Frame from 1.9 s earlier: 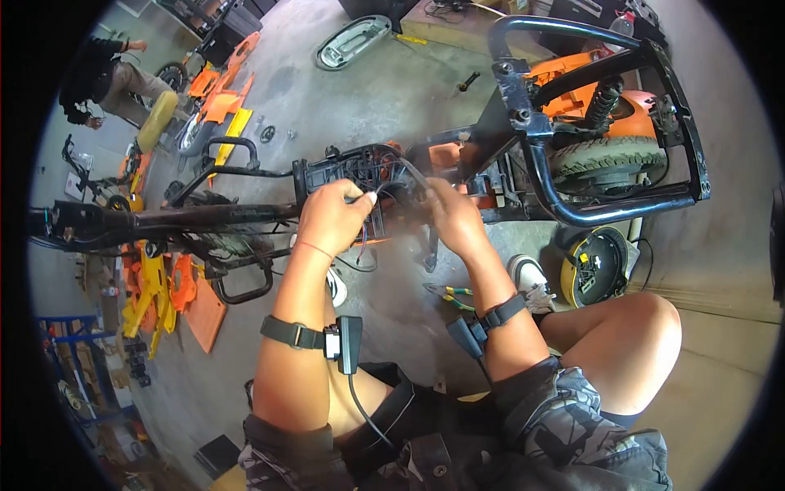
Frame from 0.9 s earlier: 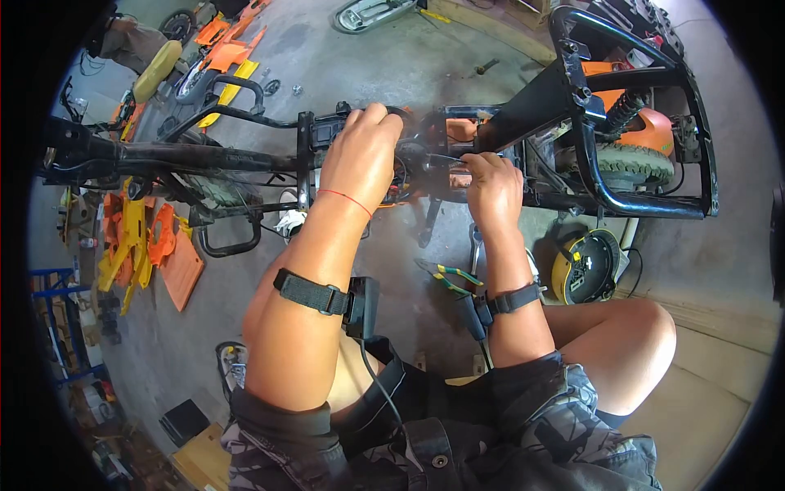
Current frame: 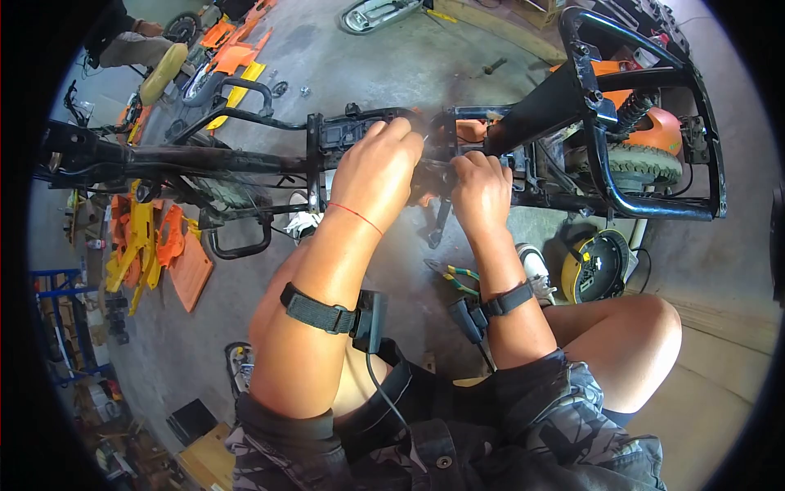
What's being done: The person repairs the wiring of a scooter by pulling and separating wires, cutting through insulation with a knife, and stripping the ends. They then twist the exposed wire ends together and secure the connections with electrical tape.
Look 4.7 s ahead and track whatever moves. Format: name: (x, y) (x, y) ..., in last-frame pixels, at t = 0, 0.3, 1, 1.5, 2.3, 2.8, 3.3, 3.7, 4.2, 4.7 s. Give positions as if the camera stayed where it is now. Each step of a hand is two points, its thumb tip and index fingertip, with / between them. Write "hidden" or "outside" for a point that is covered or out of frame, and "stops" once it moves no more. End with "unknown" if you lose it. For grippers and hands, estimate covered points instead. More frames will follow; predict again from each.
black-handled scissors: (446, 163) (433, 172) (446, 222) (440, 216) (446, 200) (451, 197) (424, 204) (423, 223) (421, 241) (442, 199)
black scooter wiring cable: (420, 157) (413, 159) (418, 180) (414, 181) (419, 197) (423, 190) (417, 180) (419, 156) (417, 146) (398, 137)
left hand: (402, 166)/(407, 157) (400, 159)/(396, 155) (408, 183)/(383, 189) (407, 198)/(382, 203) (413, 204)/(390, 210) (427, 194)/(416, 214) (420, 163)/(418, 190) (423, 147)/(418, 176) (421, 158)/(410, 160) (401, 133)/(398, 137)
right hand: (463, 174)/(457, 166) (447, 187)/(444, 183) (448, 174)/(440, 184) (443, 169)/(435, 174) (439, 179)/(433, 178) (438, 176)/(430, 180) (420, 188)/(412, 193) (402, 231)/(402, 238) (415, 247)/(421, 248) (449, 211)/(449, 200)

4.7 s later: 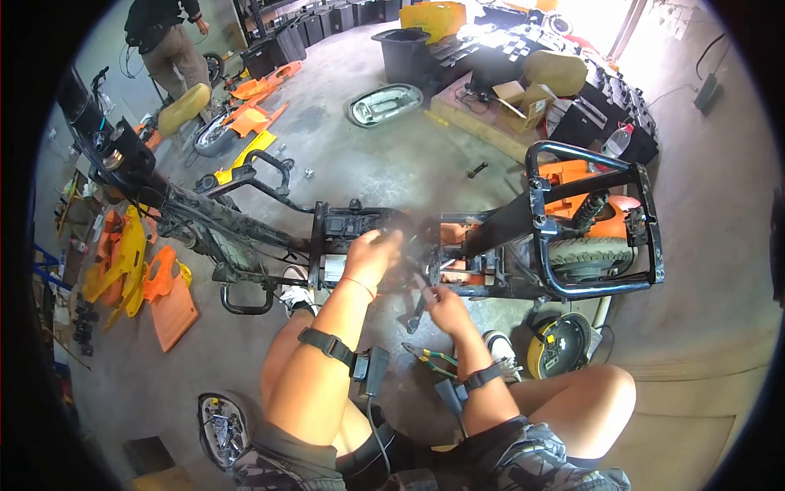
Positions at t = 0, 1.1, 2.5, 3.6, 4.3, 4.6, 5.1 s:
black-handled scissors: (424, 290) (450, 259) (409, 275) (431, 283) (418, 281) (419, 278) (411, 283)
black scooter wiring cable: (397, 237) (412, 228) (398, 274) (396, 285) (401, 285) (401, 286) (394, 285)
left hand: (400, 234)/(396, 237) (413, 226)/(411, 225) (399, 294)/(386, 288) (387, 284)/(383, 300) (397, 288)/(391, 307) (398, 292)/(389, 309) (389, 291)/(375, 303)
right hand: (430, 299)/(430, 291) (457, 271)/(459, 272) (407, 275)/(399, 281) (429, 285)/(419, 290) (419, 280)/(409, 285) (419, 277)/(410, 283) (410, 288)/(403, 297)

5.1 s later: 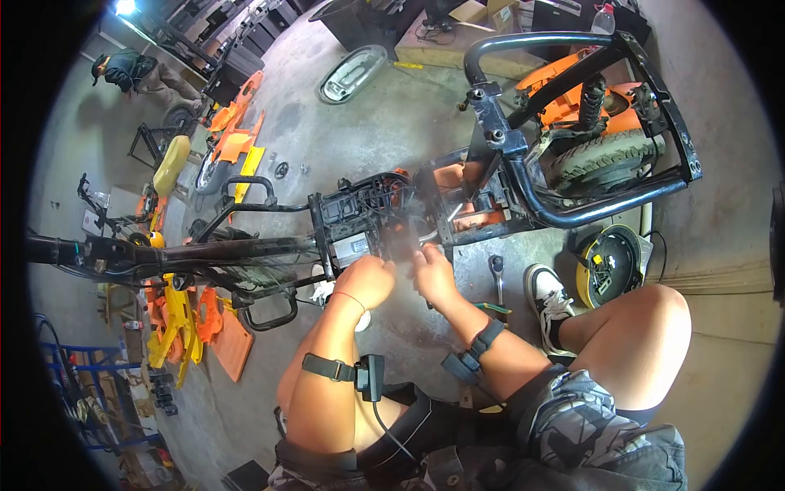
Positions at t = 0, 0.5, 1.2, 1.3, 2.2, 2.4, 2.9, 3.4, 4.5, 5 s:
black-handled scissors: (417, 245) (421, 326) (422, 252) (441, 252) (428, 242) (428, 240) (423, 236) (418, 254) (419, 252) (422, 246)
left hand: (391, 264)/(383, 279) (383, 254)/(384, 273) (388, 257)/(383, 275) (389, 257)/(385, 275) (389, 266)/(382, 269) (388, 268)/(380, 271) (389, 269)/(382, 269) (391, 270)/(384, 270) (395, 279)/(388, 281) (395, 280)/(386, 281)
right hand: (417, 251)/(413, 262) (424, 329)/(425, 327) (423, 256)/(423, 252) (431, 257)/(431, 254) (425, 250)/(421, 253) (427, 244)/(422, 252) (425, 240)/(417, 249) stops

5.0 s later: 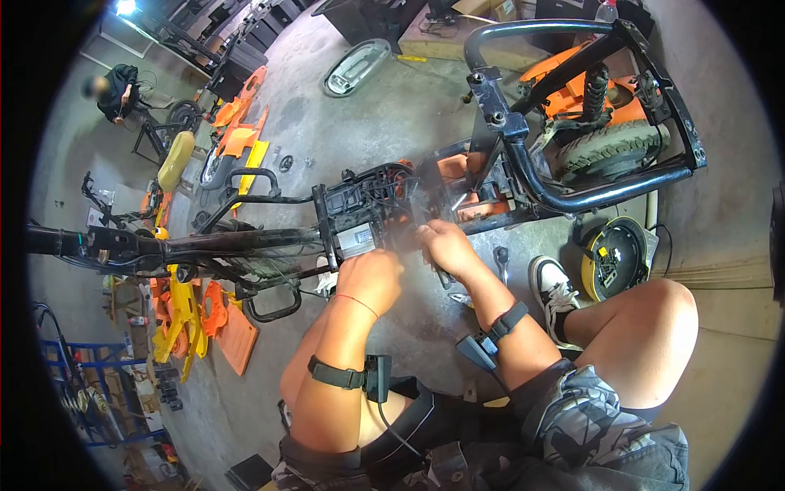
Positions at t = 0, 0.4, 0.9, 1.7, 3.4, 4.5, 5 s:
black-handled scissors: (426, 236) (424, 227) (431, 223) (437, 257) (434, 261) (432, 258) (439, 251)
black scooter wiring cable: (402, 250) (400, 250) (400, 248) (404, 240) (406, 238) stops
left hand: (398, 269)/(389, 271) (398, 267)/(388, 270) (393, 259)/(385, 262) (393, 248)/(384, 245) unknown
right hand: (423, 226)/(422, 245) (422, 223)/(417, 239) (429, 223)/(425, 236) (424, 260)/(420, 258) (421, 231)/(410, 247) (421, 224)/(411, 234) (431, 238)/(419, 244)

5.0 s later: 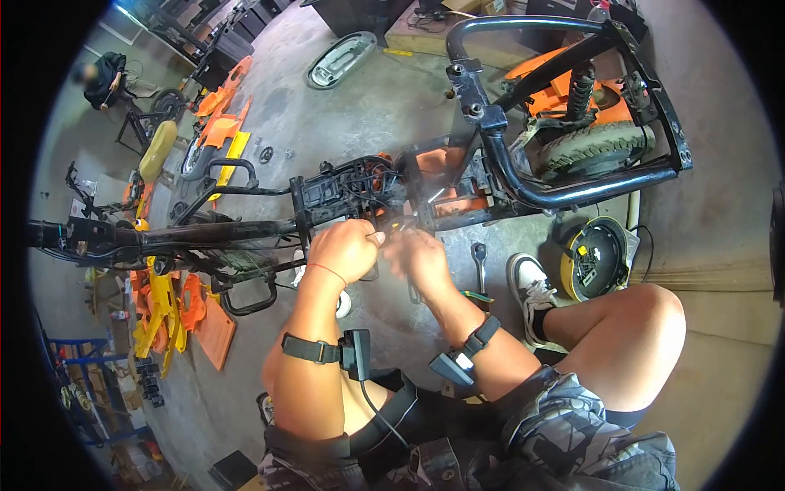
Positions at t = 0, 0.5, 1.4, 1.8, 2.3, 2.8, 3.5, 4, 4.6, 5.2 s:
black-handled scissors: (415, 245) (433, 260) (446, 232) (443, 234) (438, 228) (433, 230) (424, 232) (420, 230) (422, 238) (441, 225)
black scooter wiring cable: (386, 228) (378, 213) (424, 234) (422, 226) (416, 222) (413, 223) (411, 217) (415, 211) (398, 227) (383, 221)
left hand: (378, 236)/(370, 242) (365, 220)/(356, 230) (450, 288)/(429, 269) (414, 233)/(415, 221) (417, 226)/(415, 222) (413, 227)/(412, 219) (412, 226)/(407, 228) (407, 220)/(402, 219) (401, 248)/(394, 249) (390, 226)/(379, 218)
right hand: (407, 232)/(395, 238) (419, 242)/(412, 255) (434, 236)/(430, 237) (432, 236)/(424, 234) (427, 233)/(421, 236) (424, 232)/(413, 232) (417, 233)/(408, 225) (417, 227)/(412, 233) (416, 218)/(414, 237) (449, 212)/(429, 227)

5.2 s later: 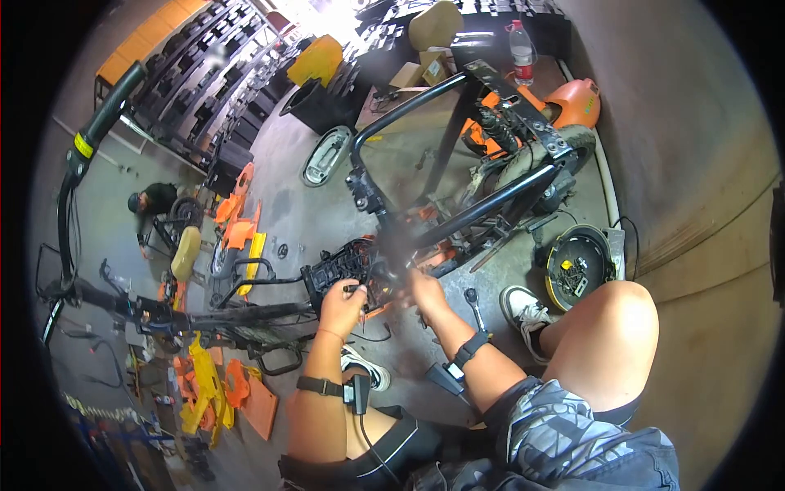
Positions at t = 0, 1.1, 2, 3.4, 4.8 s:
black-handled scissors: (411, 280) (405, 294) (401, 282) hidden (389, 253)
black scooter wiring cable: (372, 287) (375, 286) (382, 289) (338, 286) (371, 306)
left hand: (364, 289)/(359, 284) (317, 365)/(294, 364) (397, 323)/(392, 319) (309, 306)/(308, 293) (351, 310)/(354, 312)
right hand: (413, 268)/(403, 284) (400, 282)/(398, 285) (399, 300)/(400, 299) (373, 242)/(372, 238) (394, 259)/(390, 250)

